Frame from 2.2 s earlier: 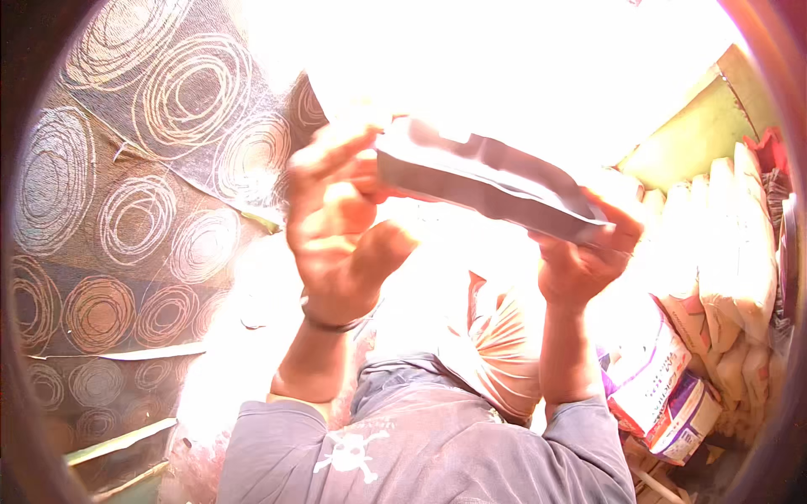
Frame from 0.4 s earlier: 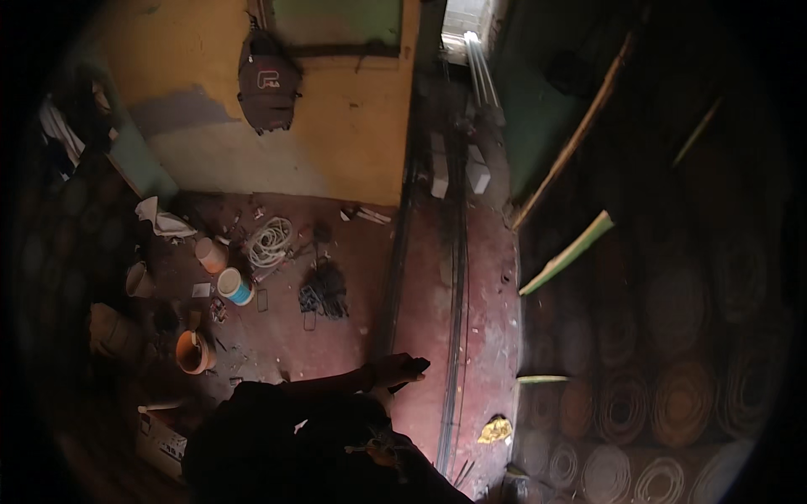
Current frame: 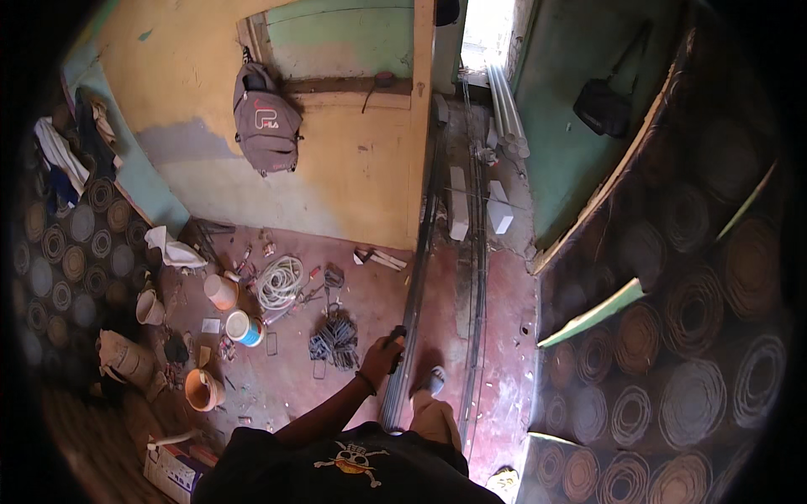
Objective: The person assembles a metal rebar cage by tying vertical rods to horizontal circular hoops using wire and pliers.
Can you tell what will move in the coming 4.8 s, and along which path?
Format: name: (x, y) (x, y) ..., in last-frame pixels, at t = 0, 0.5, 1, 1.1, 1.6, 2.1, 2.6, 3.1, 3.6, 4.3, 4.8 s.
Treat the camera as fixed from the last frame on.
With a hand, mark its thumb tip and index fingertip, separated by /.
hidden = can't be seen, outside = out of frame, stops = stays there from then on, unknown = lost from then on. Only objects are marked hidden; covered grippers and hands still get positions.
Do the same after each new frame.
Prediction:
black plastic case: (395, 345) (398, 177) (527, 128) (536, 111) (592, 86) (595, 90) hidden hidden hidden hidden hidden
thin tie wire: hidden hidden hidden hidden hidden hidden hidden hidden (520, 395) outside outside
left hand: (399, 343)/(400, 343) (412, 175)/(403, 173) (533, 132)/(527, 123) (545, 119)/(538, 111) (601, 84)/(588, 85) (602, 93)/(594, 89) (596, 97)/(586, 95) (599, 198)/(596, 211) (550, 398)/(534, 412) outside outside
right hand: (500, 459)/(496, 457) (543, 368)/(539, 369) (512, 370)/(507, 370) (509, 369)/(504, 369) (511, 361)/(507, 360) (488, 356)/(484, 356) (479, 355)/(477, 355) (535, 291)/(541, 294) (468, 371)/(474, 385) outside outside

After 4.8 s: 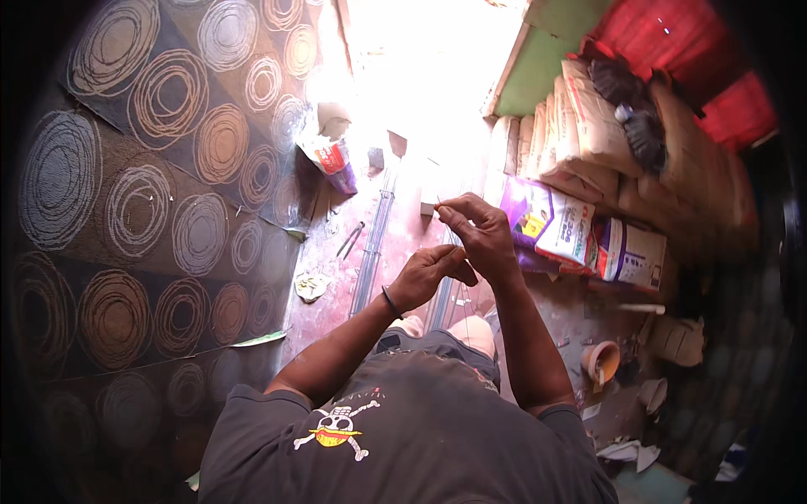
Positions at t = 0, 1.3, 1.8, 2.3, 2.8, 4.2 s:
left hand: (459, 250)/(471, 259) (252, 150)/(262, 136) (226, 148)/(234, 138) (221, 178)/(225, 165) (308, 235)/(305, 223) (294, 137)/(301, 133)
right hand: (450, 211)/(444, 209) (426, 138)/(420, 135) (389, 63)/(390, 75) (448, 103)/(443, 118) (446, 75)/(448, 84) (393, 137)/(398, 147)

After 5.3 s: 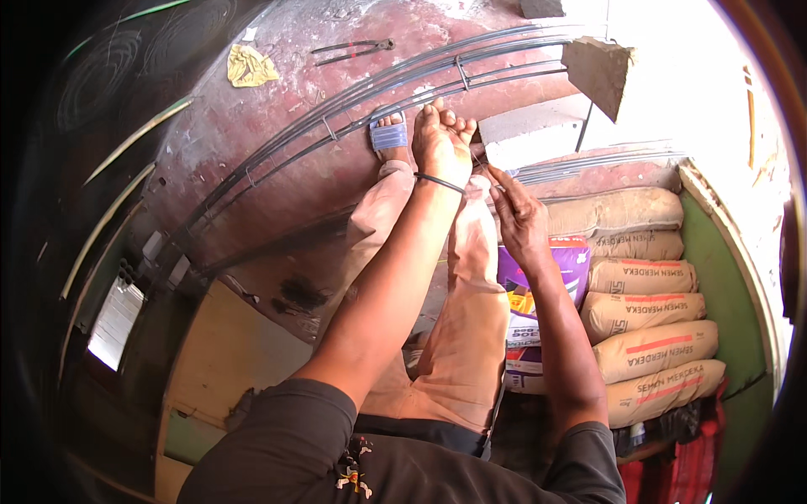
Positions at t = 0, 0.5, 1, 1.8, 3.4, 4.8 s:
thin tie wire: (480, 164) (527, 128) (493, 82) hidden hidden hidden
long-handled pliers: (354, 50) (354, 50) (354, 50) (354, 50) (400, 21) (561, 160)
left hand: (426, 103)/(441, 103) (454, 96)/(458, 101) (478, 101)/(472, 85) (455, 100)/(449, 88) (306, 137)/(317, 135) (407, 131)/(413, 130)
right hand: (492, 200)/(499, 169) (533, 145)/(527, 142) (521, 95)/(511, 80) (545, 155)/(544, 148) (401, 13)/(386, 13) (549, 147)/(566, 163)

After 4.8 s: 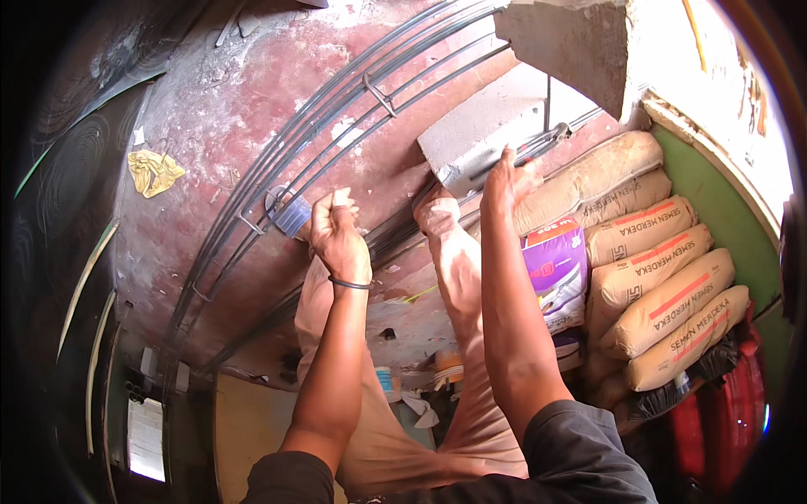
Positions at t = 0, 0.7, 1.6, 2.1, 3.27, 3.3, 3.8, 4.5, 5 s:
thin tie wire: hidden hidden (458, 89) (401, 111) (394, 112) stops
long-handled pliers: (523, 151) (506, 165) (521, 151) stops
left hand: (334, 198)/(341, 193) (395, 462)/(444, 435) (409, 137)/(394, 132) (415, 128)/(417, 127) (408, 129)/(408, 124) (406, 129)/(406, 124) (375, 121)/(377, 114) stops
right hand: (508, 146)/(532, 154) (517, 190)/(501, 170) (428, 64)/(417, 70) (413, 98)/(401, 103) (404, 96)/(394, 105) (406, 98)/(395, 105) (427, 131)/(413, 125) (411, 134)/(400, 118) (418, 135)/(401, 121)

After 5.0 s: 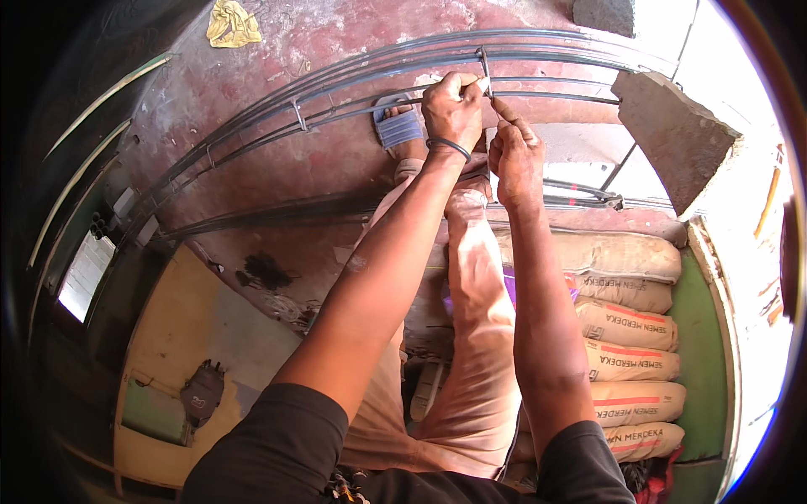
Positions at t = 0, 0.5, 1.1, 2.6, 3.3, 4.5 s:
left hand: (473, 84)/(475, 82) (477, 99)/(486, 82) (481, 94)/(476, 65) (475, 94)/(474, 76) (471, 96)/(482, 81) (484, 100)/(489, 93)
right hand: (503, 124)/(494, 104) (501, 127)/(492, 104) (500, 127)/(493, 106) (501, 123)/(494, 110) (483, 108)/(478, 113) (505, 113)/(508, 109)

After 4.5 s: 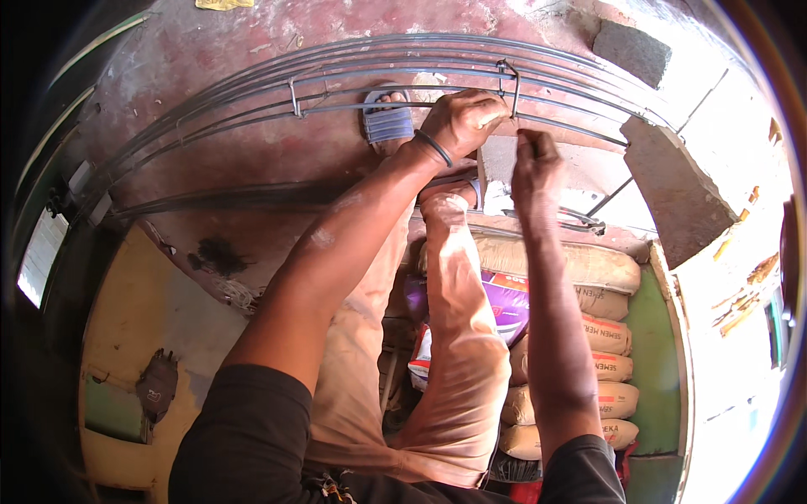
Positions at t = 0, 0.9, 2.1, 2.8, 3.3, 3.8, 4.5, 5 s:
thin tie wire: (516, 122) (544, 120) (544, 138) (534, 129) (516, 120) (514, 117) (520, 118) (522, 120)
long-handled pliers: (570, 219) (570, 219) (524, 185) (517, 175) (519, 188) (527, 196) (559, 160) (551, 170)
left hand: (500, 117)/(508, 112) (508, 119)/(517, 122) (555, 183)/(545, 171) (562, 180)/(566, 175) (517, 160)/(490, 147) (527, 134)/(533, 129) (491, 104)/(507, 112) (497, 107)/(516, 119)
right hand: (520, 135)/(521, 130) (556, 105)/(555, 116) (514, 215)/(517, 210) (500, 195)/(508, 186) (514, 196)/(511, 196) (512, 198)/(520, 197) (583, 185)/(585, 174) (566, 201)/(572, 193)

